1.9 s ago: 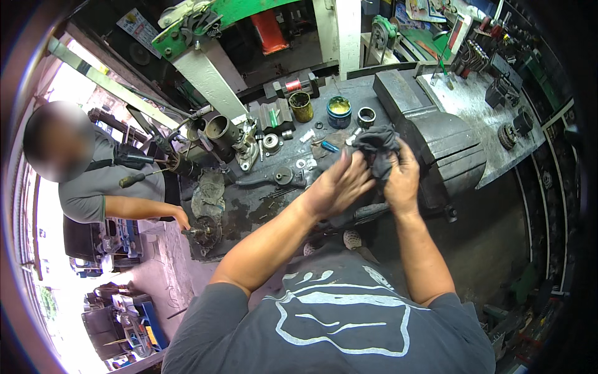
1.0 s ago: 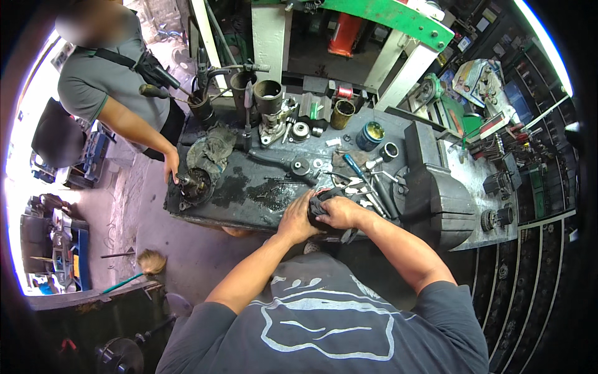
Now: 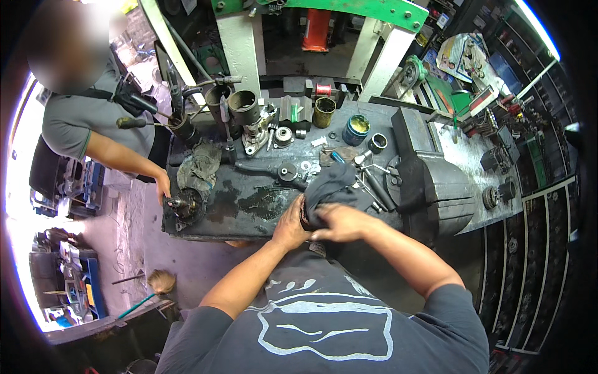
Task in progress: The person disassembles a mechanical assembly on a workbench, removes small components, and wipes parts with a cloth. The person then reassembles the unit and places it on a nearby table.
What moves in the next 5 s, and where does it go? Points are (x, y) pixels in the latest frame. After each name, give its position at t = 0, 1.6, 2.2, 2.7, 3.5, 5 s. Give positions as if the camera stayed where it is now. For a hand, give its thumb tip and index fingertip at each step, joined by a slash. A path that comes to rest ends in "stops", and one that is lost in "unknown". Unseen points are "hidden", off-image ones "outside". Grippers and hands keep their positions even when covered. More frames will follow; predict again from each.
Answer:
dark gray cloth rag: (329, 189) (325, 198) (354, 172) (338, 176) (340, 199) (386, 176)
silver alternator housing with copper stator: (311, 213) (312, 214) (320, 211) (319, 210) (319, 208) (319, 140)
left hand: (316, 232)/(299, 194) (310, 231)/(303, 195) (317, 234)/(302, 194) (314, 234)/(298, 194) (313, 235)/(315, 222) (221, 239)/(195, 234)
right hand: (314, 238)/(320, 214) (329, 238)/(328, 231) (359, 158)/(355, 157) (335, 182)/(339, 179) (345, 222)/(351, 210) (329, 137)/(328, 142)

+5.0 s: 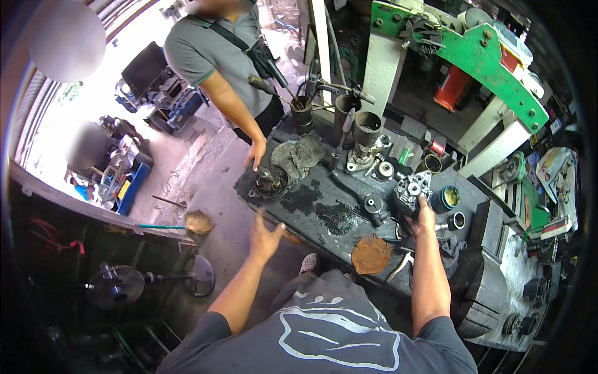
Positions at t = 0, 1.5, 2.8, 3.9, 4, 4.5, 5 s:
dark gray cloth rag: (447, 254) (356, 240) (385, 240) (399, 229) (400, 232) stops
alternator rotor assembly with fan and pulley: (269, 181) (357, 264) (382, 271) (394, 259) (394, 260) (389, 269) (378, 254)
left hand: (282, 225)/(263, 207) (371, 255)/(376, 241) (375, 264)/(387, 240) (390, 251)/(391, 225) (390, 251)/(391, 226) (386, 248)/(388, 234) (369, 260)/(378, 214)
right hand: (421, 193)/(417, 196) (367, 253)/(385, 233) (396, 252)/(389, 236) (375, 261)/(385, 242) (377, 262)/(389, 245) (391, 258)/(404, 237) (414, 244)/(418, 231)

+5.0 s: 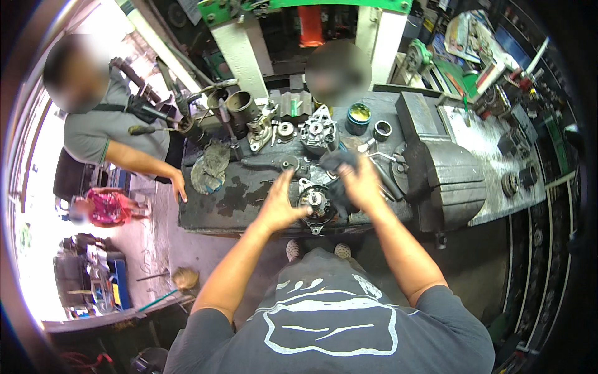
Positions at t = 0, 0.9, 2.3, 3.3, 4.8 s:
dark gray cloth rag: (338, 173) (348, 241) (311, 209) (321, 193) (305, 211)
alternator rotor assembly with fan and pulley: (317, 203) (317, 204) (292, 217) (293, 230) (276, 194)
left hand: (313, 213)/(294, 170) (325, 225)/(304, 186) (282, 220)/(299, 195) (316, 237)/(313, 204) (239, 193)/(265, 170)
right hand: (341, 173)/(338, 161) (357, 231)/(358, 222) (310, 230)/(308, 213) (322, 201)/(325, 178) (319, 249)/(311, 234)

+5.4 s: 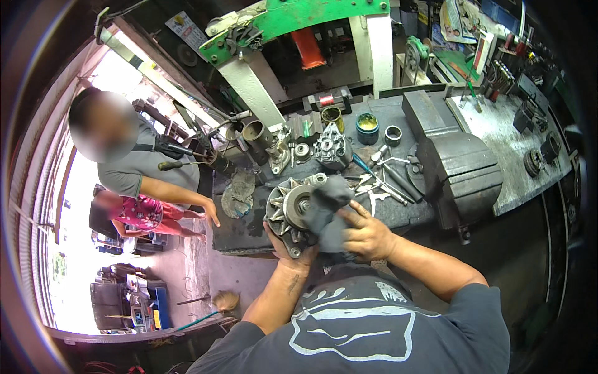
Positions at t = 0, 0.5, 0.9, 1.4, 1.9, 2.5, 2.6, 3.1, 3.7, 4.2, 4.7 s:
dark gray cloth rag: (328, 215) (333, 227) (338, 204) (341, 233) (354, 223) (330, 203) (327, 201) (345, 202) (353, 198) (434, 205) (337, 194)
alternator rotor assembly with fan and pulley: (295, 210) (287, 203) (291, 209) (303, 204) (306, 203) (296, 217) (295, 214) (303, 211) (314, 213) (338, 214) hidden
left hand: (265, 220)/(289, 199) (304, 214)/(299, 195) (319, 216)/(310, 200) (268, 213)/(297, 190) (271, 212)/(303, 190) (265, 213)/(293, 188) (264, 216)/(294, 191) (292, 223)/(287, 186) (300, 213)/(306, 195) (345, 223)/(333, 198) (337, 231)/(312, 181)
right hand: (347, 246)/(336, 243) (336, 248)/(329, 227) (339, 232)/(328, 204) (338, 226)/(328, 214) (351, 238)/(347, 209) (328, 243)/(318, 216) (323, 232)/(318, 203) (353, 207)/(334, 180) (373, 161)/(367, 159) (469, 193)/(456, 181) (367, 177)/(345, 155)

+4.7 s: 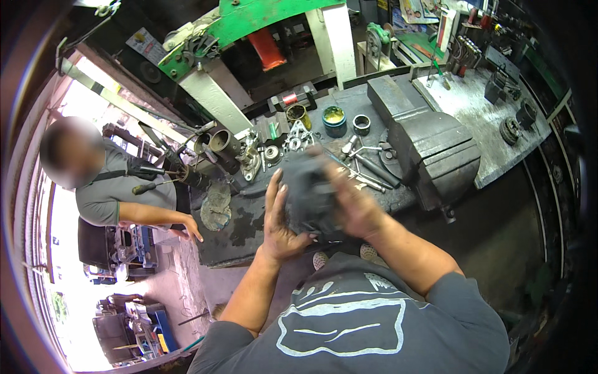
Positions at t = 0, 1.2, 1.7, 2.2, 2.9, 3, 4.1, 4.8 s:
dark gray cloth rag: (308, 194) (323, 186) (327, 195) (307, 198) (288, 199) (286, 199) (303, 212) (312, 160)
alternator rotor assembly with fan and pulley: hidden (312, 201) (314, 204) (311, 211) (309, 216) (310, 216) (319, 211) (291, 203)
left hand: (315, 231)/(282, 185) (332, 199)/(310, 187) (333, 202)/(316, 194) (319, 205)/(305, 192) (288, 209)/(285, 209) (289, 206)/(288, 206) (301, 206)/(296, 201) (325, 203)/(316, 166)
right hand: (335, 173)/(311, 154) (334, 217)/(328, 191) (337, 226)/(337, 199) (324, 229)/(325, 193) (319, 239)/(319, 197) (320, 239)/(318, 198) (331, 234)/(323, 196) (313, 183)/(318, 146)

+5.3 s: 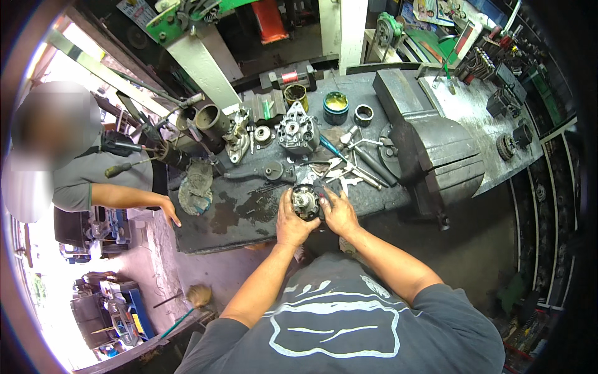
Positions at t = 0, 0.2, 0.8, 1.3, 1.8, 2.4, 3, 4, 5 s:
dark gray cloth rag: (323, 194) (332, 215) (342, 196) (341, 196) (352, 220) (345, 138) (364, 144) hidden hidden
left hand: (317, 220)/(288, 189) (317, 220)/(289, 190) (319, 221)/(289, 189) (317, 221)/(286, 189) (314, 223)/(287, 187) (313, 221)/(285, 188) (304, 220)/(276, 188) (457, 272)/(467, 259) (517, 185)/(517, 176)
right hand: (322, 202)/(325, 190) (336, 222)/(335, 212) (339, 209)/(342, 197) (332, 214)/(335, 201) (347, 212)/(348, 197) (342, 165)/(343, 146) (359, 196)/(360, 177) (375, 326)/(376, 326) (505, 243)/(505, 243)

